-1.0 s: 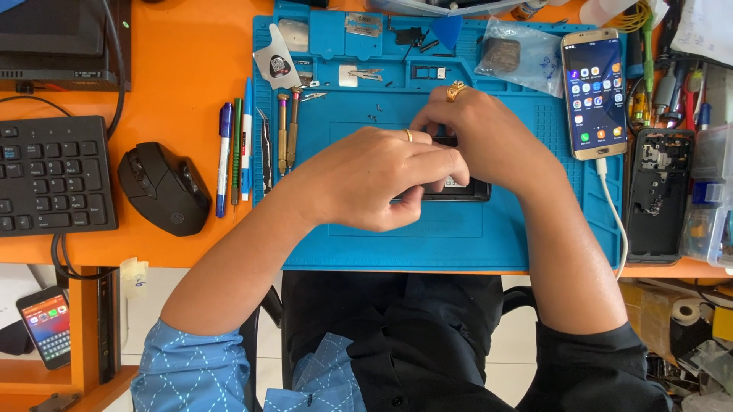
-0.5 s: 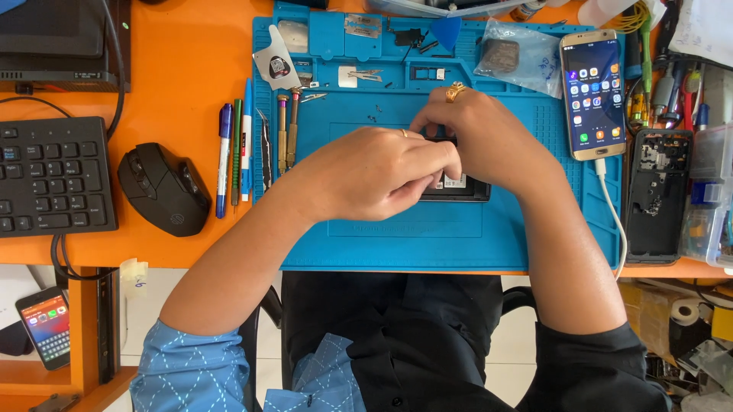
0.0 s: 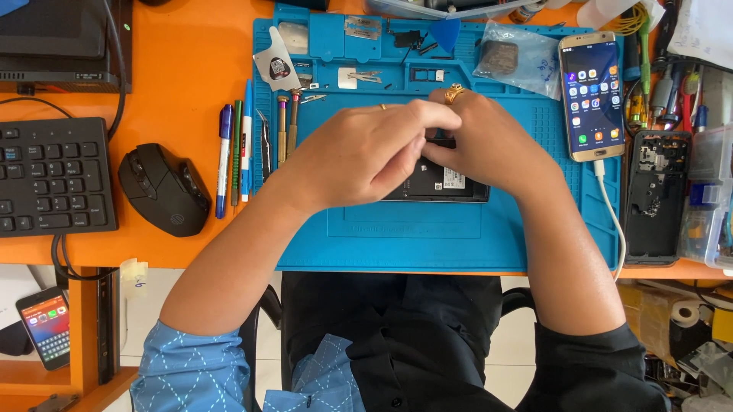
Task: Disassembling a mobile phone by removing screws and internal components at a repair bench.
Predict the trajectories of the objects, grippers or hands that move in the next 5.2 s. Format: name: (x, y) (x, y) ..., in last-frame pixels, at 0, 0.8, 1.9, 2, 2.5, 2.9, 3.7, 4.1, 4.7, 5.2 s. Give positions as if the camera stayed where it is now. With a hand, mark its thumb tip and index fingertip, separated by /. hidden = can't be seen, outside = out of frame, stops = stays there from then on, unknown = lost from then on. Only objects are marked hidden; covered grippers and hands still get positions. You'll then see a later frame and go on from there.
black phone without back cover: (427, 174) (427, 174) (426, 174) (426, 174) (436, 127) (452, 69) (456, 74) (454, 73) (458, 70) (460, 69)
small gold precision screwdriver: hidden hidden (375, 121) (377, 130) (362, 108) (331, 71) (323, 71) (318, 68) (333, 76) (336, 76)
left hand: (420, 143)/(453, 126) (419, 132)/(447, 117) (405, 126)/(396, 122) (409, 143)/(391, 141) (409, 109)/(385, 129) (375, 53)/(379, 73) (363, 52)/(389, 64) (352, 49)/(384, 55) (397, 92)/(398, 62) (385, 77)/(398, 34)
right hand: (419, 139)/(433, 136) (421, 142)/(429, 137) (423, 207)/(419, 145) (424, 205)/(418, 144) (442, 91)/(479, 33) (477, 64)/(492, 27) (482, 61)/(489, 30) (483, 61)/(490, 31) (489, 58)/(497, 27) (497, 55)/(501, 42)

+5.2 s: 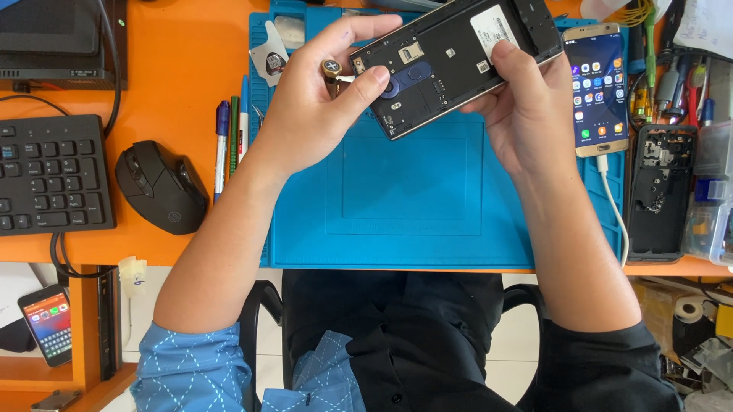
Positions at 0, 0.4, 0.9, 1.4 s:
black phone without back cover: (455, 63) (432, 72) (435, 149) (451, 150)
small gold precision screwdriver: (331, 71) (326, 66) (348, 84) (315, 66)
left hand: (381, 71)/(395, 27) (369, 56)/(392, 28) (384, 73)/(395, 85) (344, 48)/(354, 93)
right hand: (498, 48)/(502, 35) (452, 66)/outside (407, 194)/(396, 104) (427, 188)/(429, 104)

